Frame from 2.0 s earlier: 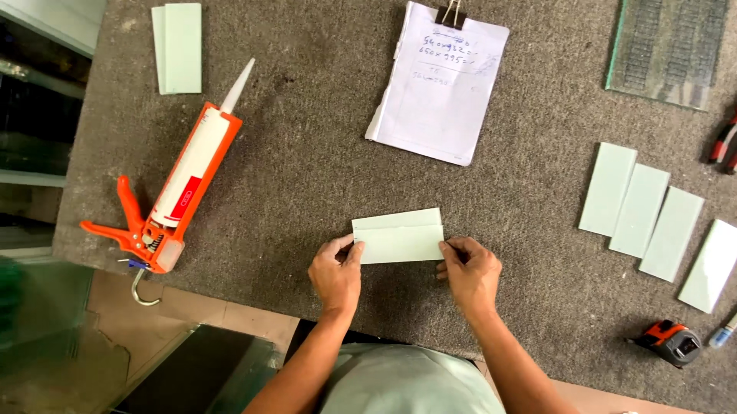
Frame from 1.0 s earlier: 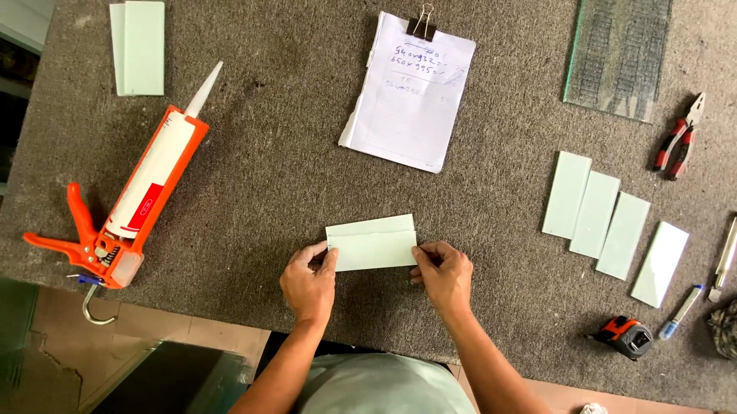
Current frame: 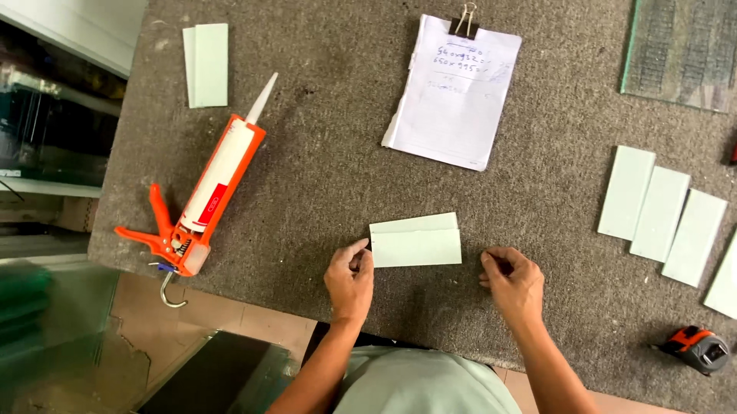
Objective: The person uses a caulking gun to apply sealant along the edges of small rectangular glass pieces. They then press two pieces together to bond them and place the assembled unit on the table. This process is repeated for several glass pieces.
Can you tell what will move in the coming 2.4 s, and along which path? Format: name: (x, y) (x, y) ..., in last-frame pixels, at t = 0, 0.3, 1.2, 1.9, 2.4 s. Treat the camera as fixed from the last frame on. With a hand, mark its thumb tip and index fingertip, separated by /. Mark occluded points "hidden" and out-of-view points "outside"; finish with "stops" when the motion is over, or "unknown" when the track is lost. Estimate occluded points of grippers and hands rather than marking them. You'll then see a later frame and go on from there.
small pale green glass piece: (416, 248) (416, 248) (413, 246) (518, 294) (521, 291)
left hand: (366, 255)/(364, 242) (375, 258)/(367, 241) (373, 270)/(368, 208) (379, 266)/(357, 236) (310, 224)/(271, 196)
right hand: (486, 259)/(488, 257) (477, 261)/(481, 259) (451, 258)/(466, 260) (565, 280)/(566, 275) (564, 274)/(577, 263)

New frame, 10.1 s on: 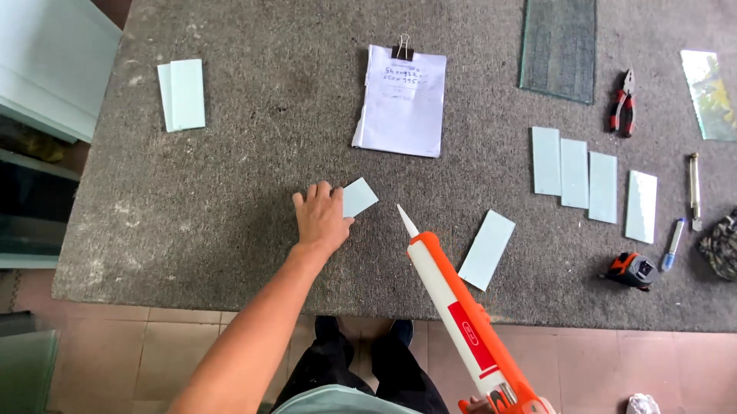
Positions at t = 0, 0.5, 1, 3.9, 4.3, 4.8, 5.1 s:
orange caulking gun: hidden (436, 307) (431, 302) (193, 220) stops
small pale green glass piece: (487, 250) (487, 250) (487, 250) (487, 250) (486, 253) (399, 240) (366, 243)
left hand: (353, 220)/(339, 191) (396, 223)/(387, 217) (392, 225)/(394, 223) (216, 125)/(249, 118) (330, 274)/(311, 251) (340, 261)/(338, 257) (324, 261)/(324, 254)

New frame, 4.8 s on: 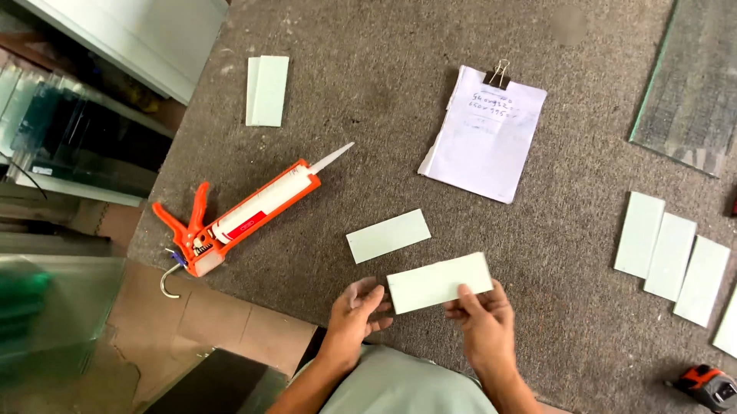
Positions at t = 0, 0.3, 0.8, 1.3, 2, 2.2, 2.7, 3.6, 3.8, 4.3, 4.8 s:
small pale green glass piece: (439, 283) (403, 277) (390, 257) (391, 250) (392, 245) stops
left hand: (376, 290)/(375, 282) (361, 283)/(362, 276) (350, 265)/(348, 258) (351, 264)/(347, 255) (356, 264)/(351, 255) (356, 264)/(351, 256) (356, 262)/(351, 256) (358, 259)/(353, 255) stops
right hand: (468, 291)/(471, 277) (433, 282)/(431, 279) (432, 265)/(434, 253) (433, 256)/(436, 250) (435, 248)/(436, 244) (435, 246)/(435, 243) (434, 245)/(435, 242) (433, 245)/(433, 242) (432, 245)/(434, 242) (430, 242)/(433, 241) (432, 231)/(432, 229)

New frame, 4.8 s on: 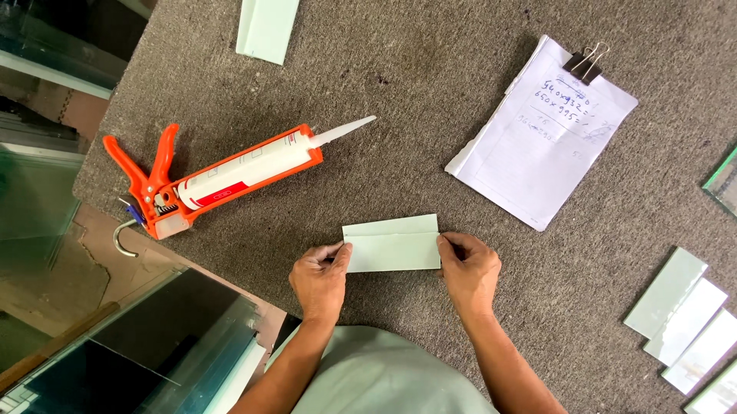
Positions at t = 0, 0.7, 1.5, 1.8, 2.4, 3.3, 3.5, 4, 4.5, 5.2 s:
small pale green glass piece: (390, 228) (390, 228) (390, 228) (390, 228) (387, 226) (393, 228) (393, 229) (376, 55) (343, 22) (328, 5)
small pale green glass piece: (391, 252) (390, 253) (389, 251) (388, 252) (385, 252) (391, 258) (388, 259) (374, 81) (348, 25) (332, 8)
left hand: (349, 247)/(342, 244) (347, 246)/(341, 243) (347, 246)/(343, 245) (346, 246)/(343, 246) (343, 246)/(338, 244) (348, 246)/(344, 237) (351, 249)/(345, 237) (327, 105)/(326, 101) (320, 79)/(314, 81) (310, 83)/(293, 73)
right hand: (442, 242)/(442, 238) (443, 243)/(442, 238) (443, 242)/(441, 239) (441, 242)/(440, 238) (442, 240)/(442, 237) (435, 248)/(447, 235) (435, 250)/(447, 236) (442, 65)/(455, 48) (398, 14)/(398, 2) outside

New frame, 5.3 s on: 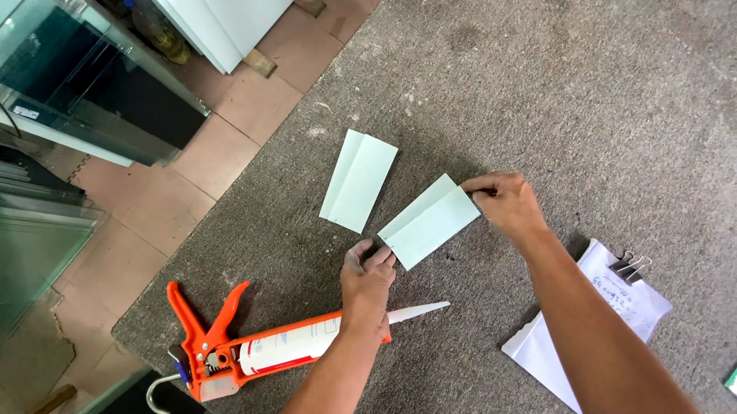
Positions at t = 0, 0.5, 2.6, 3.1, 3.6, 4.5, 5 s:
small pale green glass piece: (418, 210) (418, 209) (436, 217) stops
small pale green glass piece: (432, 228) (431, 227) (453, 238) stops
right hand: (478, 199)/(462, 190) (478, 204)/(461, 193) outside outside outside outside outside

